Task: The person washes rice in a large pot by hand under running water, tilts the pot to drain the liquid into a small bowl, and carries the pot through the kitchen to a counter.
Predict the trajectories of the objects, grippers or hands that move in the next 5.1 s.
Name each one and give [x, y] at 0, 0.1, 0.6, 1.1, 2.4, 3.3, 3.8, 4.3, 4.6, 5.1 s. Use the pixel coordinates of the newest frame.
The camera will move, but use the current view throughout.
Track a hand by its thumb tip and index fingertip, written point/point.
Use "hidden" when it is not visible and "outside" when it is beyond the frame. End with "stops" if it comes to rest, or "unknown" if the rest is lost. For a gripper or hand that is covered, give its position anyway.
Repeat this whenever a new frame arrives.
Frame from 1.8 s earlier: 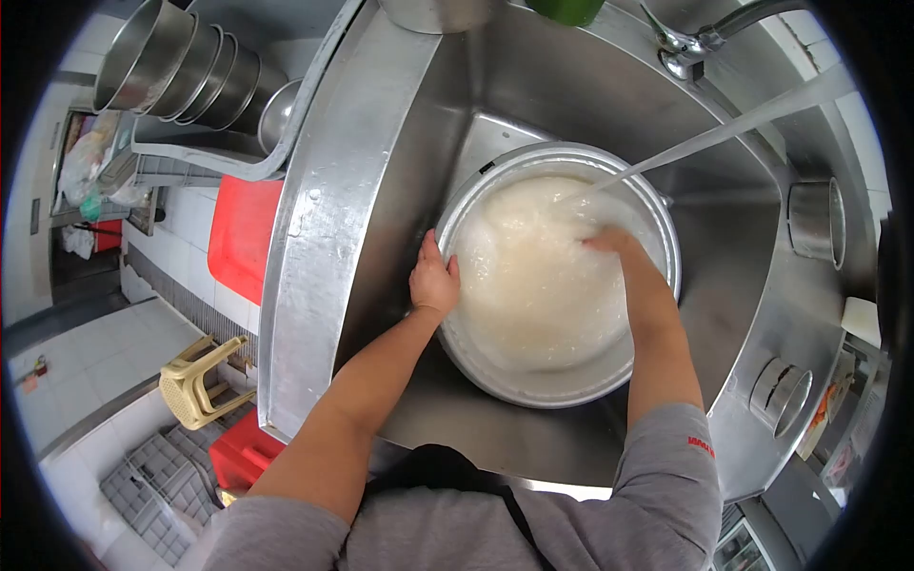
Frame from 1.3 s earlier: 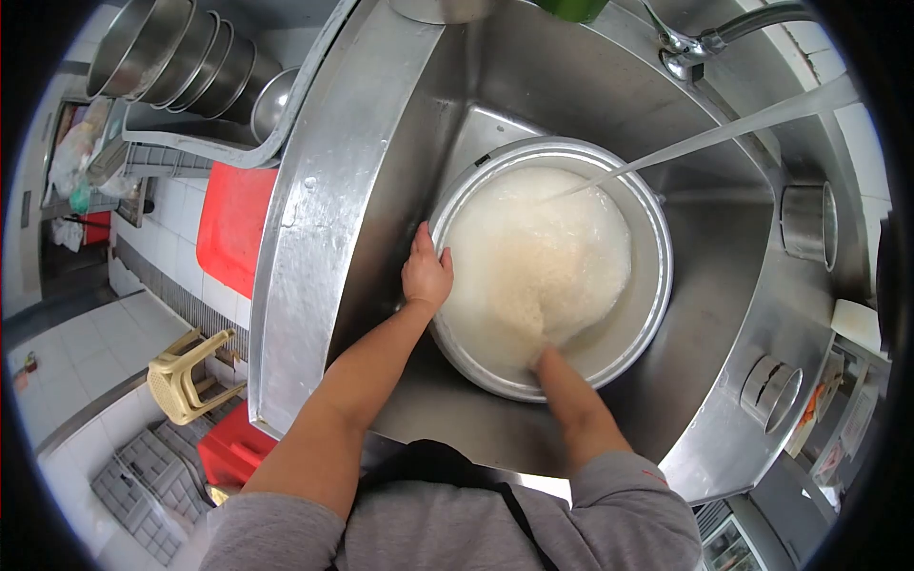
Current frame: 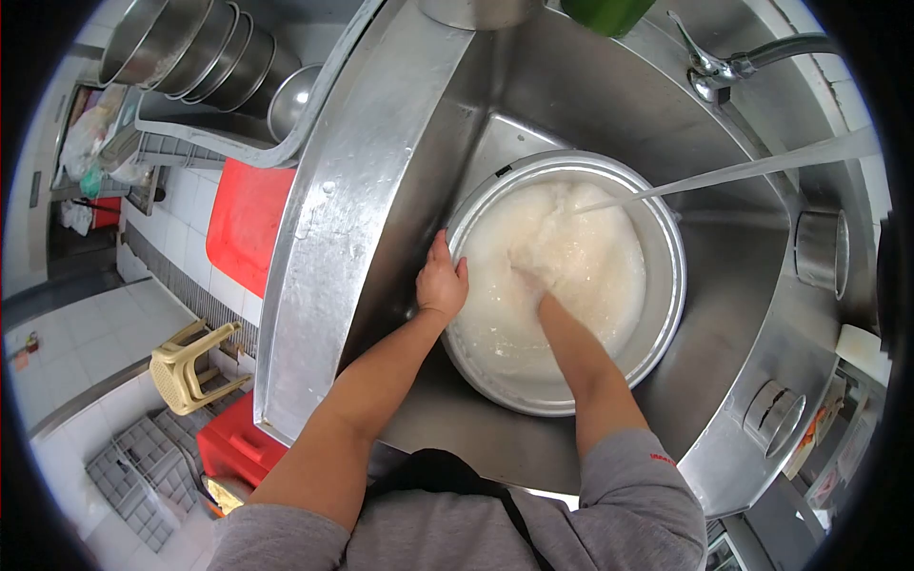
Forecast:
large metal pot of rice: [563, 283] [564, 282] [563, 284] [567, 282] [564, 280] [564, 282] [571, 289] [580, 312] stops
left hand: [463, 260]/[440, 230] [462, 259]/[439, 229] [463, 261]/[440, 231] [462, 260]/[440, 230] [463, 261]/[439, 225] [462, 260]/[442, 223] [462, 260]/[441, 225] [592, 234]/[595, 217] [695, 218]/[672, 201] [629, 157]/[652, 172]
right hand: [498, 258]/[499, 253] [488, 288]/[491, 277] [488, 259]/[482, 235] [598, 277]/[596, 280] [568, 191]/[563, 189] [495, 281]/[487, 262] [607, 286]/[630, 262] [539, 240]/[536, 243] [592, 159]/[598, 154] [645, 136]/[627, 135]

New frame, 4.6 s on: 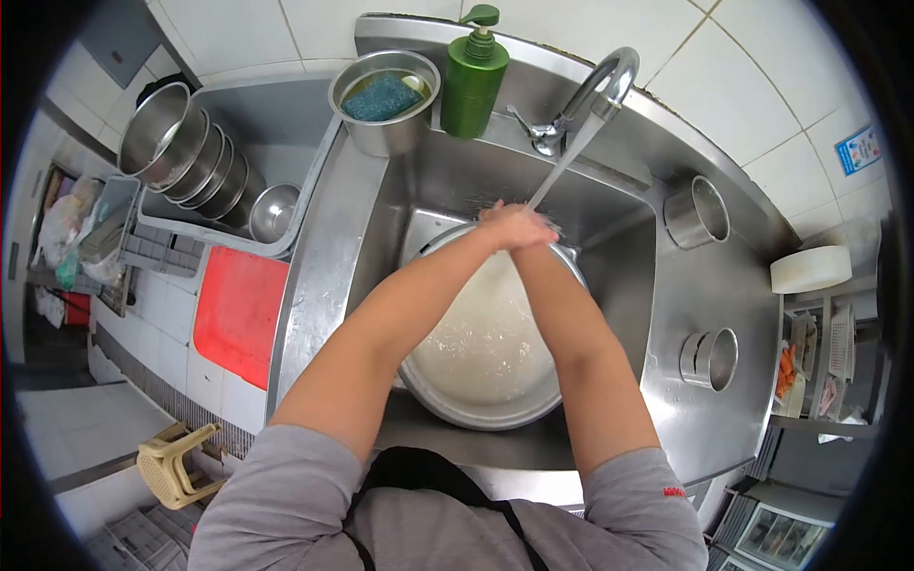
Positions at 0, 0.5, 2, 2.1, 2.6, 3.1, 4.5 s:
large metal pot of rice: [493, 323] [493, 323] [487, 323] [490, 324] [488, 340] [489, 347] [503, 331]
left hand: [547, 236]/[532, 232] [495, 214]/[518, 219] [414, 383]/[434, 366] [406, 402]/[416, 393] [418, 400]/[419, 399] [414, 400]/[425, 395] [421, 348]/[445, 339]
right hand: [488, 225]/[492, 221] [506, 197]/[495, 201] [499, 306]/[500, 292] [518, 415]/[509, 390] [534, 427]/[522, 418] [545, 423]/[534, 417] [574, 369]/[566, 362]

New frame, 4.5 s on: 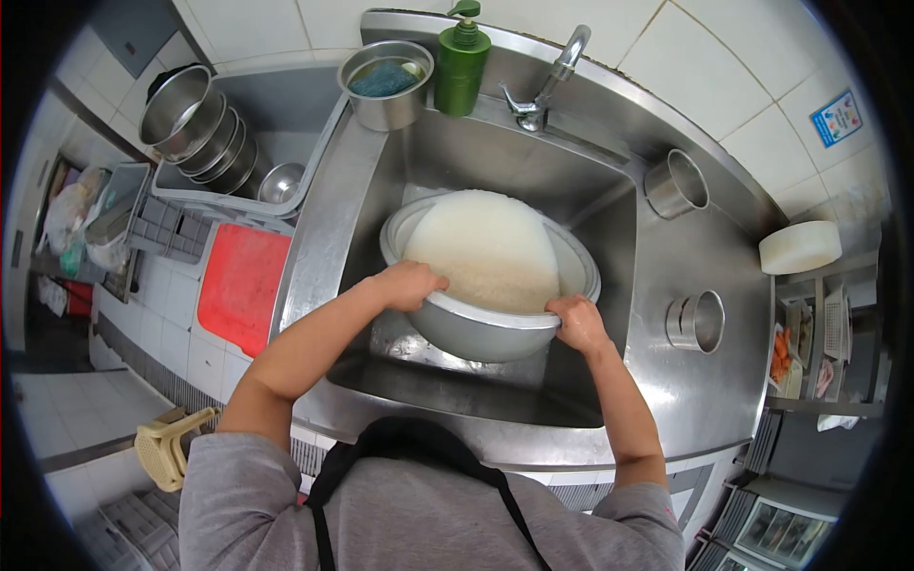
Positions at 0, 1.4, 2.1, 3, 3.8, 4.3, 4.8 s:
large metal pot of rice: [490, 276] hidden [491, 263] [476, 283] stops

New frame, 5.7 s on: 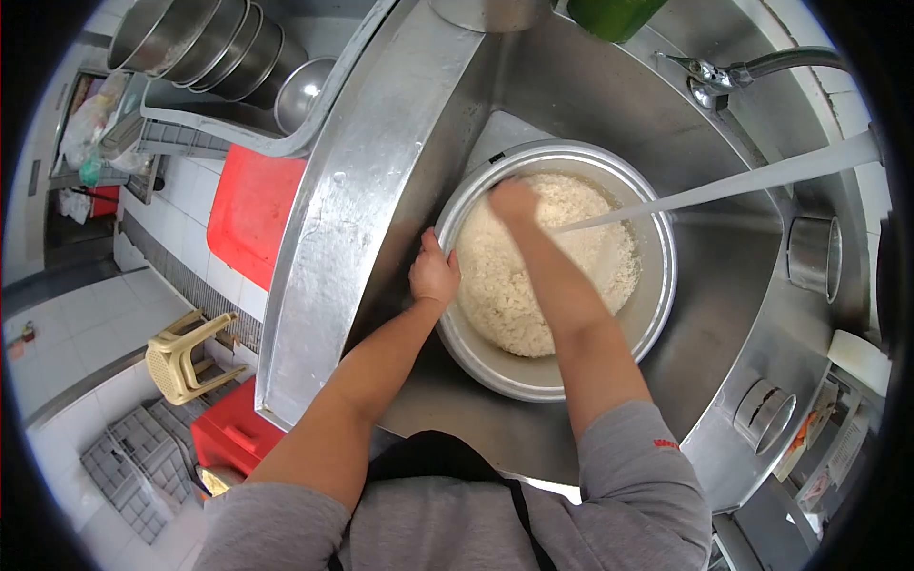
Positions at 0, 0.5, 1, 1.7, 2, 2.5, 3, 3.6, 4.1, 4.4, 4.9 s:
left hand: [452, 252]/[427, 231] [452, 253]/[427, 232] [453, 252]/[430, 231] [453, 256]/[429, 234] [452, 252]/[428, 230] [453, 252]/[428, 230] [453, 253]/[429, 230] [454, 254]/[428, 225] [501, 239]/[513, 206] [499, 265]/[484, 236] [518, 270]/[517, 280]
right hand: [498, 189]/[505, 191] [525, 264]/[517, 232] [541, 240]/[546, 238] [587, 290]/[610, 294] [557, 287]/[533, 278] [557, 206]/[594, 218] [550, 306]/[559, 271] [485, 290]/[485, 259] [561, 257]/[567, 219] [580, 283]/[611, 263] [529, 278]/[512, 279]

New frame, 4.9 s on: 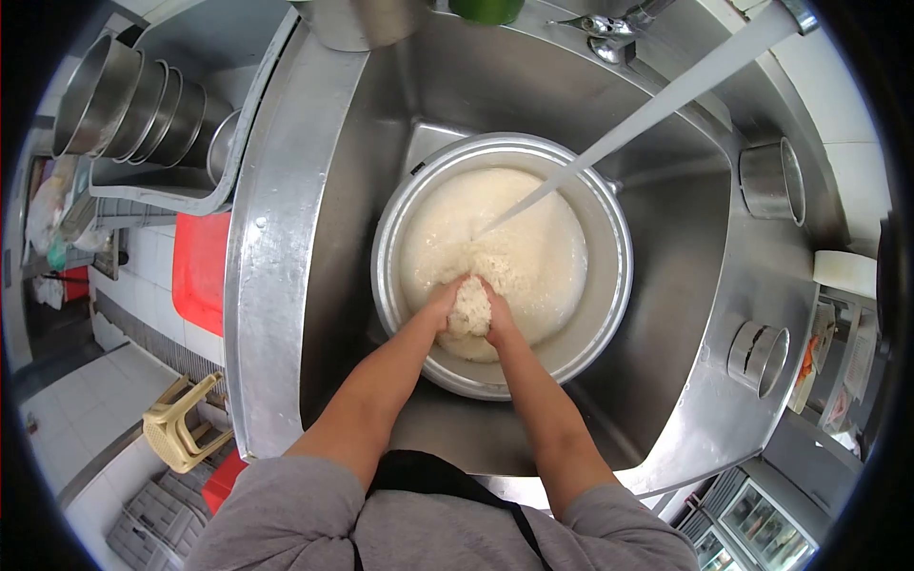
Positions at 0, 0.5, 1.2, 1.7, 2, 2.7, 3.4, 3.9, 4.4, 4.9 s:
left hand: [467, 273]/[469, 283] [457, 241]/[464, 210] [474, 290]/[477, 311] [464, 223]/[445, 213] [449, 247]/[442, 271] [436, 230]/[419, 217] [461, 285]/[437, 297] [463, 247]/[464, 247] [460, 264]/[430, 248] [458, 278]/[475, 294]
right hand: [479, 279]/[464, 284] [507, 234]/[524, 204] [485, 306]/[477, 311] [518, 212]/[530, 201] [492, 247]/[495, 223] [444, 268]/[448, 260] [539, 284]/[533, 295] [475, 262]/[488, 261] [511, 262]/[535, 249] [468, 289]/[464, 289]

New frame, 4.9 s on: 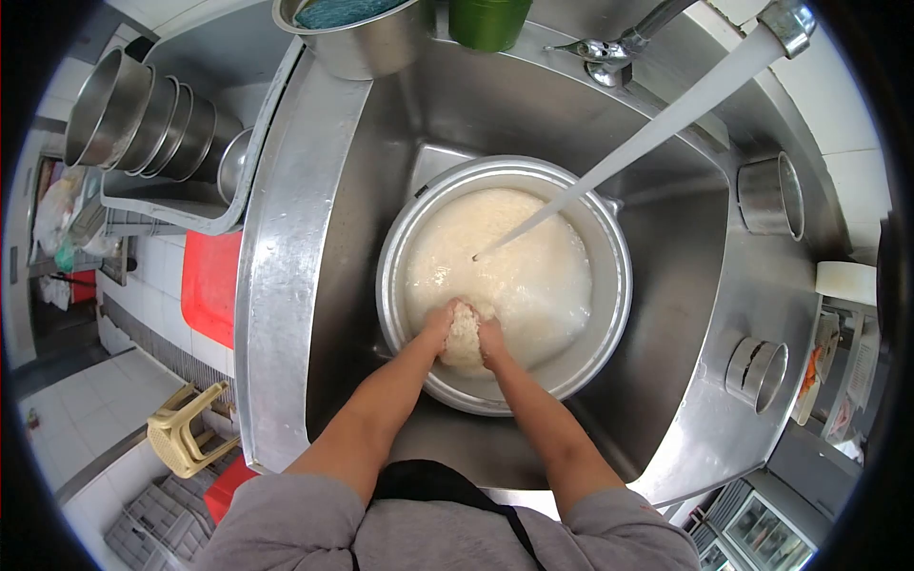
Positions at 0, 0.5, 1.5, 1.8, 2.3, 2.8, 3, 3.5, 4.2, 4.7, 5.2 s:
large metal pot of rice: [504, 285] [504, 285] [504, 285] [504, 285] [504, 285] [504, 285] [507, 285] [504, 284] [508, 306] [508, 306] [511, 296]
left hand: [461, 297]/[477, 312] [461, 288]/[440, 270] [516, 233]/[514, 242] [511, 238]/[507, 237] [521, 240]/[514, 243] [499, 238]/[500, 227] [448, 230]/[454, 213] [463, 384]/[460, 356] [493, 258]/[510, 236] [586, 144]/[589, 145] [400, 273]/[379, 244]
right hand: [471, 308]/[467, 307] [474, 254]/[474, 242] [565, 272]/[573, 271] [540, 230]/[553, 231] [402, 315]/[410, 282] [489, 319]/[459, 304] [464, 283]/[435, 260] [556, 332]/[566, 316] [559, 171]/[551, 167] [542, 116]/[551, 159] [610, 252]/[629, 250]

